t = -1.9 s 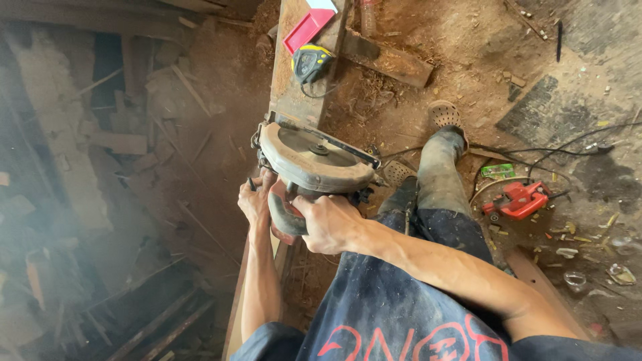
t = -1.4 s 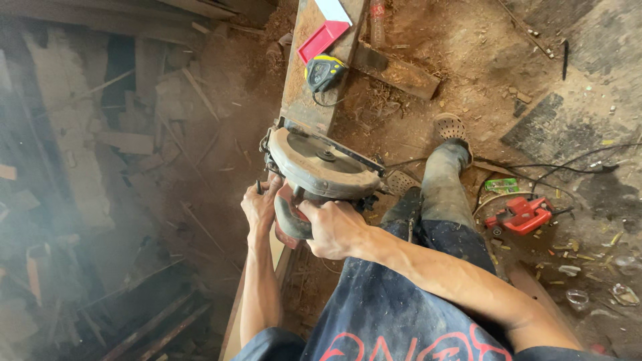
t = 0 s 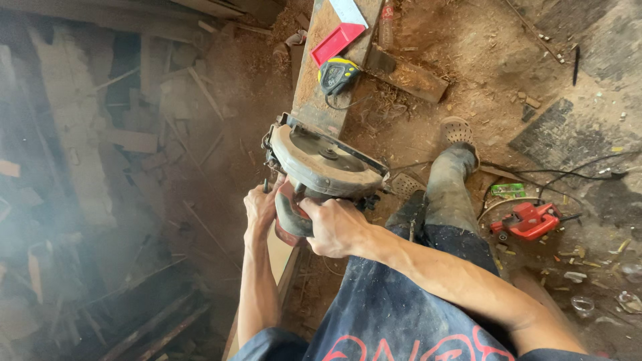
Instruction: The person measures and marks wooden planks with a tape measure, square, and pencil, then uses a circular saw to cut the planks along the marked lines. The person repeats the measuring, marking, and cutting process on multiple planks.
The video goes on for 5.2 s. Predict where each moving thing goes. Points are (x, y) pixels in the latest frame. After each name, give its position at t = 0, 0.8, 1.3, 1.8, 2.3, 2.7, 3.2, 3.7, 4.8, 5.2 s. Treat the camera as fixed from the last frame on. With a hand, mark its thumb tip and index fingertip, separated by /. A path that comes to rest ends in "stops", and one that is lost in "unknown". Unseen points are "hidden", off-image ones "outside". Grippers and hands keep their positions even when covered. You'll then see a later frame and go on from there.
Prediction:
circular saw: (321, 176) (320, 177) (314, 174) (309, 169) (302, 164) (390, 177) (404, 185) (358, 191) (335, 186) (328, 181)
dark pencil: (266, 185) (266, 185) (266, 184) (264, 180) (250, 185) (267, 199) (275, 197) (280, 194) (274, 194) (270, 193)
long pale plank with red-brown edge: (279, 261) (279, 259) (277, 259) (276, 257) (278, 255) (259, 274) (262, 278) (258, 297) (251, 305) (247, 307)
left hand: (283, 177)/(279, 195) (283, 177)/(278, 196) (280, 179)/(275, 193) (275, 180)/(273, 190) (257, 177)/(273, 183) (268, 189)/(268, 193) (282, 188)/(270, 184) (308, 190)/(275, 181) (296, 189)/(278, 185) (290, 187)/(277, 184)
right hand: (310, 236)/(303, 206) (310, 235)/(302, 205) (303, 235)/(296, 204) (297, 226)/(288, 199) (293, 219)/(284, 191) (386, 244)/(373, 218) (395, 253)/(391, 221) (350, 260)/(340, 224) (327, 251)/(317, 214) (318, 245)/(310, 209)

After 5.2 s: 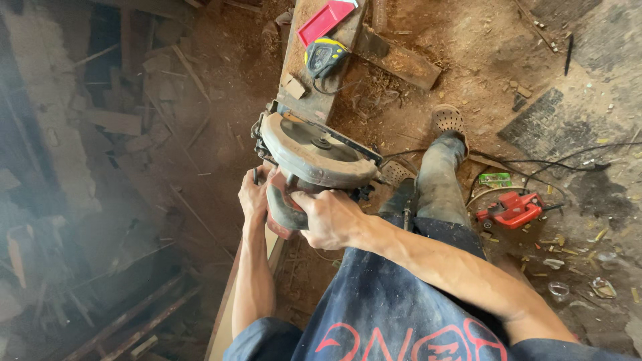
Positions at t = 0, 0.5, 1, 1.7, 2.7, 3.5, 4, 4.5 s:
circular saw: (313, 164) (315, 166) (310, 163) (292, 151) (471, 120) (482, 28) (468, 50) (468, 50)
dark pencil: (255, 176) (256, 176) (255, 175) (249, 173) (373, 171) (448, 75) (444, 92) (401, 120)
long pale plank with red-brown edge: (231, 291) (229, 293) (228, 291) (225, 295) (261, 227) stops
left hand: (276, 170)/(263, 168) (279, 169)/(267, 172) (279, 169)/(267, 172) (259, 163)/(266, 173) (369, 149)/(383, 151) (455, 74)/(451, 72) (449, 88)/(447, 84) (405, 125)/(397, 112)
right hand: (302, 230)/(294, 193) (305, 231)/(299, 197) (304, 233)/(298, 197) (285, 216)/(280, 186) (445, 166)/(452, 135) (469, 65)/(470, 62) (467, 112)/(469, 109) (406, 108)/(401, 115)

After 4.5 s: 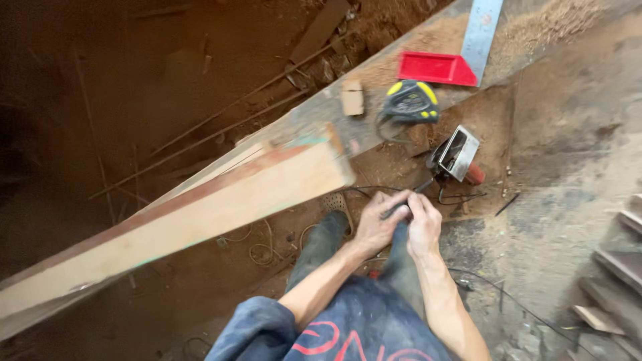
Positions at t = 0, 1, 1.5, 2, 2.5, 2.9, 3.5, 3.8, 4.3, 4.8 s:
dark pencil: (403, 202) hidden hidden (246, 311) (85, 296) (32, 243) (42, 221) (43, 222) (47, 200) (44, 191)
long pale plank with red-brown edge: (181, 219) (153, 253) (186, 299) (183, 359) (130, 323) (92, 281) (109, 235) (103, 219) (66, 253) (98, 232)
black and yellow tape measure: (411, 102) (405, 94) (327, 221) (268, 323) (114, 303) (53, 245) (66, 226) (64, 228) (73, 213) (75, 212)
left hand: (406, 211)/(406, 193) (316, 169)/(324, 169) (330, 266)/(334, 245) outside (181, 359)/outside (139, 346)/(94, 348) (117, 315)/(63, 321) (112, 287)/(61, 275) (124, 263)/(75, 245) (110, 271)/(68, 252)
right hand: (414, 194)/(404, 194) (384, 109)/(417, 82) (311, 232)/(326, 211) (264, 341)/(271, 321) (110, 319)/(122, 299) (59, 262)/(56, 238) (61, 241)/(64, 209) (57, 243)/(66, 211) (55, 223)/(81, 200) (46, 222)/(83, 199)

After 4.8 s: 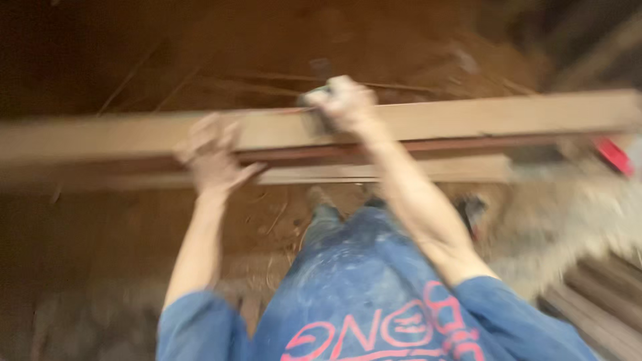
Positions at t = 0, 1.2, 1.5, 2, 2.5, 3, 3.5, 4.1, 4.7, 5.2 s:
dark pencil: (321, 70) (274, 123) (387, 108) (614, 149) (608, 177) (608, 182) (622, 182) outside (549, 197) (584, 199)
long pale plank with red-brown edge: (321, 132) (314, 163) (311, 168) (433, 164) (493, 166) (499, 163) (464, 164) (445, 167) (453, 159) (463, 155)
black and yellow tape measure: (321, 103) (279, 145) (373, 143) (595, 162) (577, 159) stops
try square with red handle: (614, 156) (614, 156) (614, 156) (614, 156) (614, 156) (614, 156) (616, 153) outside (563, 152) (562, 153)
left hand: (258, 172)/(232, 132) (225, 189)/(241, 144) (266, 195)/(253, 145) (511, 187)/(518, 154) (530, 191)/(557, 143) (520, 188)/(547, 141) (526, 191)/(538, 144) (527, 181)/(534, 149) (504, 208)/(533, 175) (512, 201)/(534, 174)
right hand: (309, 98)/(327, 96) (271, 146)/(288, 145) (382, 120)/(370, 135) (592, 154)/(601, 165) (602, 165)/(593, 177) (599, 166)/(591, 175) (598, 167)/(607, 175) (620, 193)/(631, 199) (529, 192)/(531, 196) (578, 203)/(562, 198)

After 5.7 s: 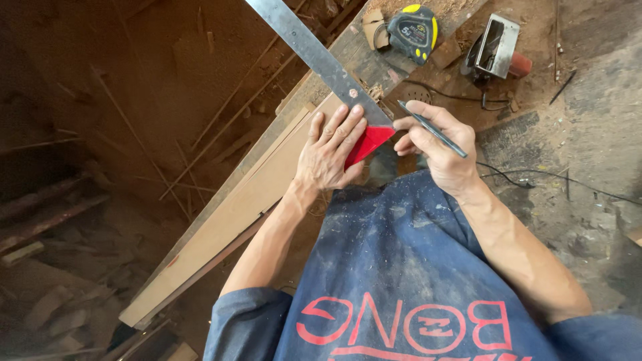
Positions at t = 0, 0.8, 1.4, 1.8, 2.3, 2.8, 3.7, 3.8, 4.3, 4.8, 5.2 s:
dark pencil: (432, 128) (406, 117) (405, 123) (400, 112) (451, 94) outside (423, 107) (407, 122) (363, 166) (333, 185) (307, 199)
long pale plank with red-brown edge: (241, 201) (237, 210) (241, 211) (242, 208) (239, 214) (252, 201) (252, 196) stops
black and yellow tape measure: (413, 33) (413, 33) (413, 33) (413, 33) (413, 33) (413, 33) (425, 128) (415, 168) (376, 181) (338, 206) (315, 212)
try square with red handle: (346, 90) (347, 94) (350, 98) (351, 95) (368, 86) outside outside stops
left hand: (363, 162)/(362, 118) (363, 163)/(364, 115) (363, 164)/(365, 116) (364, 164)/(365, 116) (373, 156)/(350, 115) (358, 140)/(350, 128) (427, 173)/(392, 145) (427, 166)/(402, 139) (354, 176)/(364, 159) (234, 272)/(242, 274) (264, 236)/(275, 231)
right hand: (417, 128)/(410, 105) (385, 112)/(383, 100) (387, 116)/(385, 106) (385, 111)/(381, 100) (409, 110)/(436, 111) outside (423, 101)/(420, 116) (413, 134)/(409, 149) (376, 203)/(374, 173) (346, 197)/(333, 177) (316, 205)/(316, 190)

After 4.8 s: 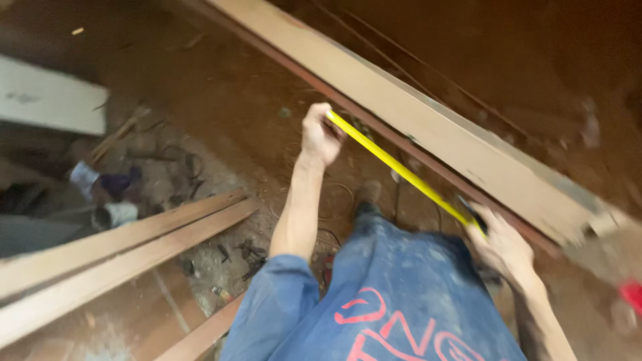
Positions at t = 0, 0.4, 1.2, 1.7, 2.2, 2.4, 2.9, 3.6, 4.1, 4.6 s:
dark pencil: (468, 208) (420, 176) (422, 201) (357, 129) (351, 124) (360, 127) (513, 230) (566, 248) (566, 247) (524, 244)
black and yellow tape measure: (478, 225) (424, 191) (423, 213) (369, 144) (361, 139) (368, 145) (530, 254) (592, 271) (593, 270) (538, 261)
left hand: (332, 109)/(330, 118) (371, 136)/(380, 148) (265, 65)/(277, 72) (314, 95)/(325, 97) (316, 95)/(327, 99) (326, 104)/(334, 108) (399, 153)/(398, 161) (432, 166)/(426, 176) (434, 167)/(428, 177) (401, 149)/(401, 152)
right hand: (465, 224)/(471, 205) (424, 189)/(428, 184) (413, 204)/(423, 196) (362, 139)/(367, 130) (355, 134)/(359, 129) (365, 139)/(371, 137) (528, 244)/(528, 250) (572, 264)/(580, 260) (574, 263)/(582, 261) (529, 256)/(535, 247)

